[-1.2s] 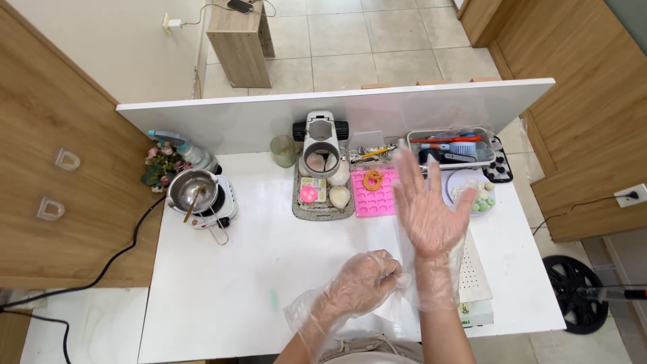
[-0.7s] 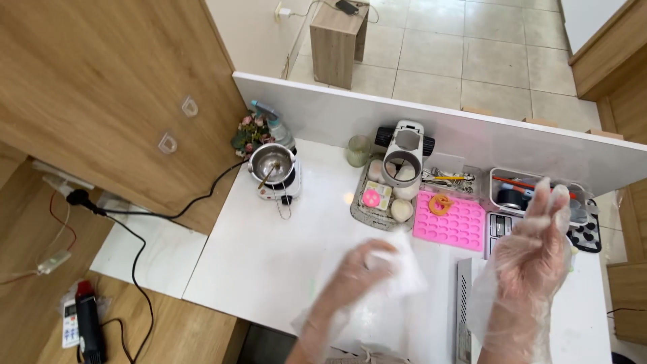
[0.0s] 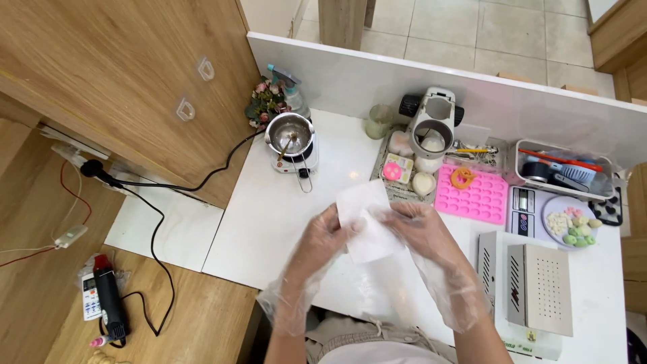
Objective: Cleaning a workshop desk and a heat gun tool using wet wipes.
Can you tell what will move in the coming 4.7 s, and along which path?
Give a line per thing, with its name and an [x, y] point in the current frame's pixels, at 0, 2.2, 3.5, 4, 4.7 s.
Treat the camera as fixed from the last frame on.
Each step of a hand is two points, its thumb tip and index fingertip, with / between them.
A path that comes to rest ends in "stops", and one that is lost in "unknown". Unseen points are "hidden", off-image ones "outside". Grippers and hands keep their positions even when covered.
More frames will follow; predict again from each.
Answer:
white wet wipe: [368, 220] hidden [219, 231] [204, 256] [184, 261]
left hand: [362, 229]/[362, 204] [255, 239]/[266, 241] [212, 312]/[189, 305] [201, 320]/[182, 312] [204, 332]/[168, 334]

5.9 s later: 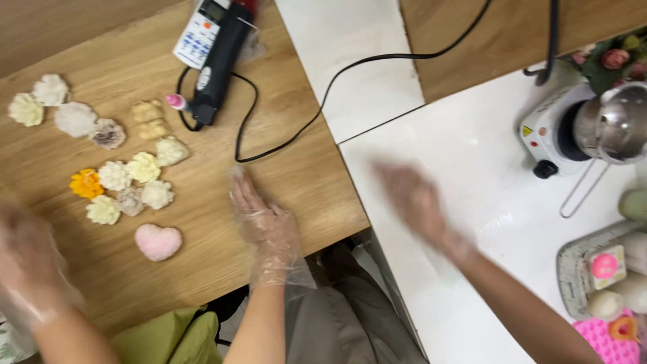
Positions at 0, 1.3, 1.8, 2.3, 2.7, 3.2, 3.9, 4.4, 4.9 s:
white wet wipe: hidden [426, 174] [441, 148] [423, 150] [403, 139] [340, 219] [351, 146] [360, 87] [366, 65]
left hand: [272, 201]/[240, 172] [267, 196]/[243, 168] [268, 196]/[247, 165] [268, 195]/[251, 166] [267, 195]/[248, 166] [270, 194]/[253, 164] [265, 193]/[244, 162] [268, 188]/[243, 156] [269, 188]/[241, 151]
right hand: [392, 176]/[376, 173] [435, 181]/[437, 164] [444, 166]/[451, 145] [419, 163]/[436, 153] [402, 150]/[410, 146] [366, 210]/[372, 202] [363, 178]/[354, 168] [366, 98]/[364, 89] [398, 55]/[400, 50]

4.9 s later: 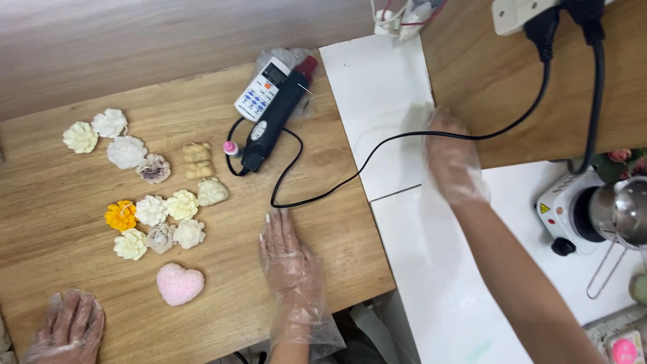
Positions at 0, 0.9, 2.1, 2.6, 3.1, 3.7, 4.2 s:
white wet wipe: [394, 139] [415, 98] [339, 45] [342, 218] [358, 193] [393, 68] hidden
left hand: [300, 247]/[280, 211] [296, 239]/[283, 206] [297, 238]/[284, 204] [296, 234]/[284, 200] [301, 238]/[286, 203] [301, 239]/[288, 204] [293, 241]/[280, 204]
right hand: [424, 134]/[425, 130] [414, 122]/[405, 108] [340, 53]/[331, 53] [344, 182]/[341, 164] [411, 209]/[358, 185] [399, 79]/[400, 77] [373, 131]/[359, 122]

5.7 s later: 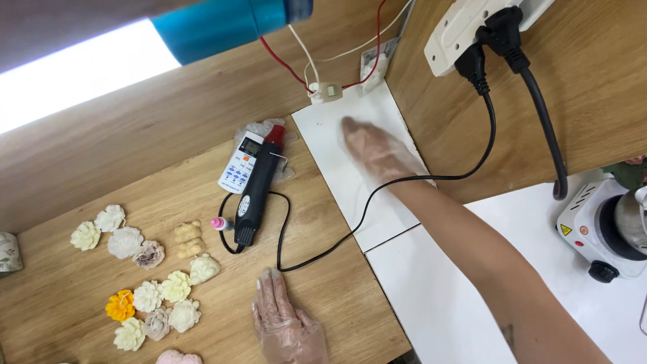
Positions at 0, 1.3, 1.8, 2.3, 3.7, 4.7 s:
black heat gun with red nozzle: [259, 185] [250, 169] [249, 158] [263, 118] outside hidden
left hand: [295, 306]/[273, 271] [268, 213]/[217, 182] [259, 179]/[218, 170] [273, 186]/[219, 206] outside unknown
right hand: [353, 140]/[352, 130] outside outside outside unknown

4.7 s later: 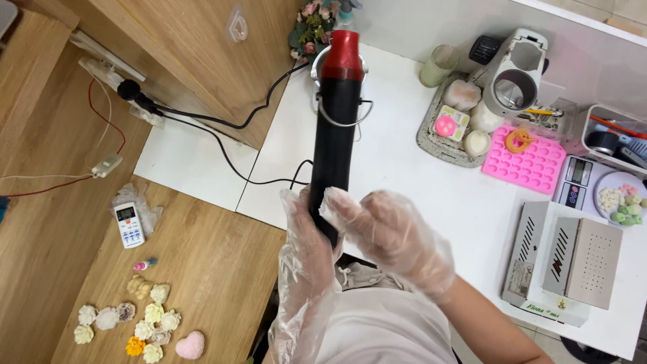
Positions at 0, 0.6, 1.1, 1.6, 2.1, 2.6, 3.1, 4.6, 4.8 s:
white wet wipe: [335, 206] [345, 156] [336, 162] [357, 135] [337, 153] [324, 96] [328, 170] hidden [310, 86]
black heat gun with red nozzle: [335, 136] [363, 120] [367, 130] [374, 128] [371, 95] [318, 45] [282, 30] [273, 60] [279, 57]
left hand: [301, 193]/[332, 190] [306, 182]/[314, 162] [311, 181]/[319, 168] [305, 179]/[337, 175] [309, 171]/[324, 159] [287, 77]/[312, 58] [270, 38]/[292, 8] [229, 54]/[304, 55] [233, 54]/[301, 56]
right hand: [348, 207]/[339, 178] [364, 178]/[338, 143] [348, 194]/[321, 160] [360, 160]/[344, 131] [358, 173]/[334, 140] [324, 123]/[322, 60] [348, 201]/[318, 173] [321, 208]/[291, 198] [321, 142]/[291, 130]

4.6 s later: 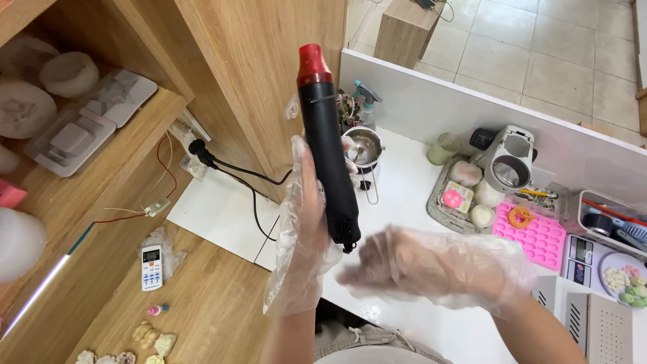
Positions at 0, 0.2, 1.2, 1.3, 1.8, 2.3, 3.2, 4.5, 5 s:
white wet wipe: hidden [364, 165] [351, 166] [351, 136] [337, 140] [345, 203] [354, 172] [359, 244] [366, 277]
black heat gun with red nozzle: [328, 147] [332, 145] [332, 153] [343, 161] [341, 170] [339, 183] [355, 171] [331, 163] [343, 162]
left hand: [301, 142]/[348, 144] [303, 142]/[346, 144] [308, 151]/[343, 143] [314, 150]/[348, 142] [312, 150]/[347, 137] [319, 174]/[345, 169] [330, 152]/[360, 147] [306, 135]/[345, 122] [321, 135]/[359, 125]
right hand: [359, 257]/[337, 247] [369, 202]/[350, 193] [361, 196]/[352, 182] [346, 154]/[339, 137] [349, 172]/[339, 152] [355, 200]/[348, 187] [354, 181]/[368, 161] [362, 252]/[382, 249] [386, 264]/[386, 265]

